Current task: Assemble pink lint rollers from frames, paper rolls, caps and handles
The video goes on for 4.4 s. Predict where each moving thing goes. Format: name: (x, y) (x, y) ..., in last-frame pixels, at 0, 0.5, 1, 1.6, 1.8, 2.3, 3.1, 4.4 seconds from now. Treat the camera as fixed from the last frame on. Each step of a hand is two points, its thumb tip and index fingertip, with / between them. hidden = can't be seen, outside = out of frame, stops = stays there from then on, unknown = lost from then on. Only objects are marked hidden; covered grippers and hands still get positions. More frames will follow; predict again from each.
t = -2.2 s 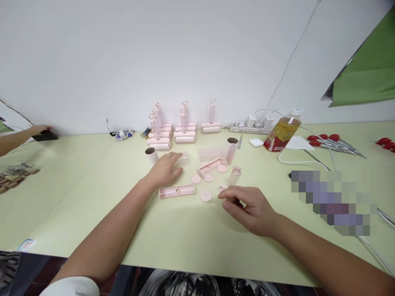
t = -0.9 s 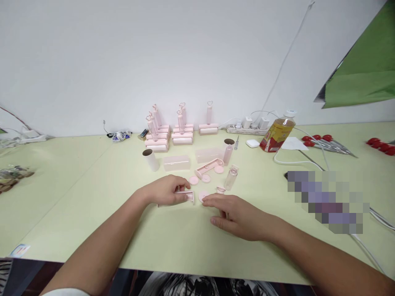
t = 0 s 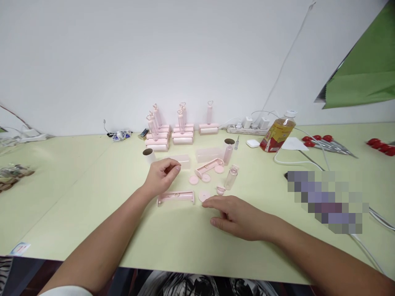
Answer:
white paper roll: (150, 156) (150, 156) (150, 156) (150, 156) (150, 156) (150, 156) (153, 159) (209, 199)
round pink roll cap: (194, 179) (193, 180) (187, 183) (183, 182) (182, 182) (143, 151) (152, 150) (188, 191)
round pink roll cap: (204, 197) (204, 200) (206, 204) (209, 208) (210, 207) (211, 205) (210, 204) hidden
left hand: (179, 167)/(179, 171) (184, 182)/(194, 179) (185, 179)/(186, 178) (183, 187)/(181, 183) (184, 186)/(178, 182) (147, 150)/(140, 155) (159, 148)/(158, 148) (209, 202)/(200, 174)
right hand: (213, 221)/(202, 210) (213, 221)/(202, 208) (215, 215)/(203, 206) (215, 212)/(213, 214) (216, 210)/(213, 211) (217, 208)/(215, 211) (216, 215)/(206, 208) (211, 219)/(205, 198)

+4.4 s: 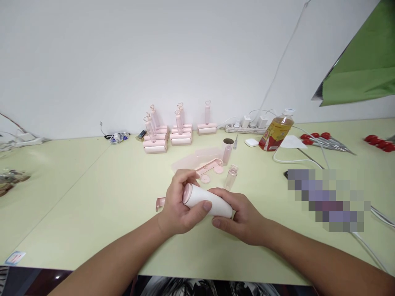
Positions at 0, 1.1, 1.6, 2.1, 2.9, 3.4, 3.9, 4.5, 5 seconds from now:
pink roller frame: (162, 203) (162, 203) (162, 203) (162, 203) (162, 203) (162, 203) (185, 202) (188, 202) (199, 204)
white paper roll: (209, 202) (251, 192) (229, 194) (220, 198) (219, 197) (218, 192) (223, 199) (217, 196) (214, 199)
round pink roll cap: (187, 193) (225, 201) (229, 196) hidden hidden hidden hidden (214, 219) (214, 223)
round pink roll cap: hidden (213, 202) (201, 186) (206, 191) (207, 190) (208, 184) (223, 178) (220, 173) (215, 176)
left hand: (208, 204)/(199, 176) (215, 214)/(216, 201) (204, 190)/(202, 183) (207, 201)/(212, 189) (205, 202)/(200, 173) (198, 196)/(204, 179) (187, 204)/(188, 202) (193, 178)/(199, 178) (204, 180)/(203, 175)
right hand: (212, 222)/(205, 200) (252, 201)/(253, 180) (221, 209)/(221, 186) (210, 211)/(209, 190) (210, 208)/(209, 190) (212, 204)/(211, 183) (221, 197)/(222, 177) (221, 193)/(220, 177) (217, 196)/(215, 177)

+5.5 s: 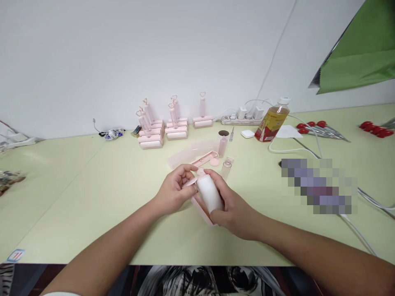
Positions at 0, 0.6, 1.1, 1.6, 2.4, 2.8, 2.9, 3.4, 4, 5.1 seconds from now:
pink roller frame: (199, 206) (208, 216) (209, 218) (202, 213) (189, 195) (190, 195) (199, 204) (192, 220) (185, 179) (190, 184)
white paper roll: (210, 194) (210, 200) (210, 202) (208, 203) (206, 199) (207, 200) (205, 192) (192, 204) (176, 178) (180, 181)
round pink roll cap: (202, 178) hidden hidden hidden (189, 193) (190, 193) (184, 184) hidden hidden hidden
clear pink handle tube: (226, 169) (226, 169) (226, 169) (226, 169) (226, 169) (226, 169) (226, 169) (226, 169) (225, 168) (209, 189)
left hand: (199, 186)/(198, 172) (190, 199)/(197, 199) (189, 200)/(192, 202) (190, 201)/(194, 193) (206, 207)/(200, 187) (205, 205)/(196, 190) (198, 186)/(189, 183) (199, 218)/(207, 197) (186, 172)/(186, 168) (192, 179)/(192, 170)
right hand: (212, 213)/(205, 171) (206, 213)/(198, 198) (214, 218)/(199, 203) (210, 218)/(193, 183) (206, 214)/(196, 178) (205, 215)/(198, 178) (206, 207)/(203, 170) (206, 206)/(204, 185) (223, 174)/(222, 164) (213, 195)/(204, 190)

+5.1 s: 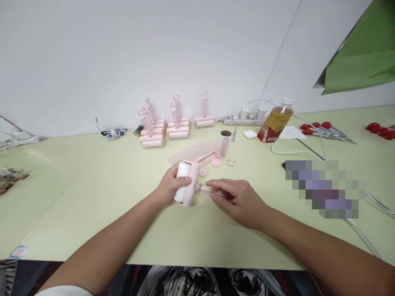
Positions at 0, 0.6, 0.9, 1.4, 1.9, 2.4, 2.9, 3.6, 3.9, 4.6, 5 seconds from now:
pink roller frame: (191, 184) (198, 189) (201, 191) (195, 184) (190, 195) (181, 176) (174, 178) (172, 184) (171, 185) (175, 184) (182, 175)
white paper roll: (182, 182) (189, 186) (192, 188) (185, 181) (184, 191) (171, 183) (164, 186) (164, 187) (162, 188) (166, 184) (174, 171)
clear pink handle tube: (211, 190) (214, 194) (216, 196) (213, 186) (210, 189) (198, 194) (199, 196) hidden hidden hidden (198, 183)
pink handle cap with loop: hidden hidden hidden hidden hidden (218, 181) (207, 199) (207, 202) (206, 203) (211, 200) (217, 190)
left hand: (193, 179)/(194, 170) (201, 183)/(199, 173) (203, 184)/(199, 173) (198, 175)/(192, 166) (201, 191)/(200, 167) (188, 199)/(198, 198) (195, 195)/(192, 199) (197, 201)/(195, 202) (200, 202)/(194, 203) (200, 199)/(200, 199) (160, 148)/(164, 150)
right hand: (215, 196)/(205, 190) (216, 197)/(208, 183) (216, 198)/(212, 181) (219, 183)/(217, 178) (210, 192)/(211, 190) (217, 182)/(220, 182) (208, 201)/(217, 205) (207, 205)/(214, 212) (206, 205)/(211, 214) (204, 204)/(216, 213) (208, 191)/(219, 201)

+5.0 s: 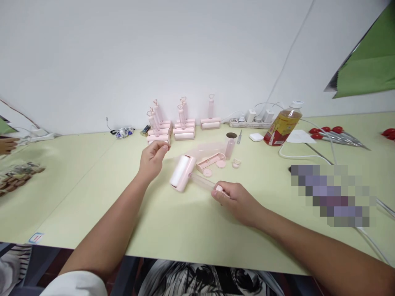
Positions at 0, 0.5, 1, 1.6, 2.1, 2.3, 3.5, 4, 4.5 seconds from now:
pink roller frame: (186, 174) (187, 168) (193, 160) (195, 159) (197, 122) (209, 122) (211, 125) stops
white paper roll: (179, 171) (179, 165) (186, 156) (188, 156) (194, 126) (210, 128) stops
clear pink handle tube: (202, 183) (207, 178) (211, 174) (211, 169) (216, 110) (213, 110) stops
pink handle cap with loop: (221, 191) (226, 189) (228, 185) (230, 177) (236, 89) (217, 96) (212, 101) stops
translucent roller cover: (183, 152) (177, 147) (179, 149) (187, 155) (194, 128) (210, 129) stops
left hand: (167, 148)/(170, 150) (173, 151)/(173, 149) (175, 152)/(178, 151) (181, 154)/(186, 158) (181, 155)/(186, 158) (187, 160)/(189, 162) (192, 166)/(192, 166) (197, 174)/(203, 164) (198, 179)/(202, 169)
right hand: (212, 191)/(222, 201) (216, 189)/(226, 200) (218, 184)/(226, 195) (222, 176)/(221, 166) (226, 94)/(229, 104) (212, 101)/(218, 106) (215, 113)/(218, 112) (239, 153)/(234, 152) (240, 151)/(235, 140)

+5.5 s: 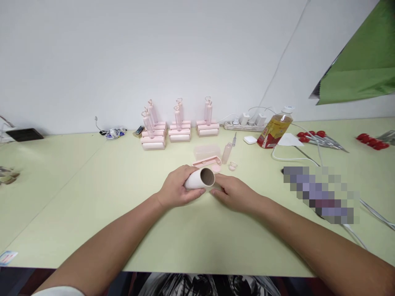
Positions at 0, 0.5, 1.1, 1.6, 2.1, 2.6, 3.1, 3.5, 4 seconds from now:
round pink roll cap: hidden hidden (218, 177) (215, 179) (210, 172) (201, 164) (188, 169) (186, 175) hidden
round pink roll cap: (216, 168) (216, 168) (216, 168) (216, 168) (216, 168) (216, 168) (221, 178) (224, 183) (220, 175)
left hand: (203, 190)/(203, 174) (206, 195)/(207, 178) (205, 195)/(206, 181) (206, 197)/(209, 183) (204, 189)/(205, 173) (200, 183)/(194, 155) (198, 180)/(187, 169) (197, 179)/(188, 171) (197, 197)/(204, 174)
right hand: (213, 190)/(205, 184) (217, 191)/(214, 192) (220, 183)/(221, 181) (217, 186)/(215, 179) (230, 180)/(241, 159) (223, 177)/(218, 168) (217, 184)/(213, 173) (220, 185)/(223, 186) (219, 178)/(221, 178)

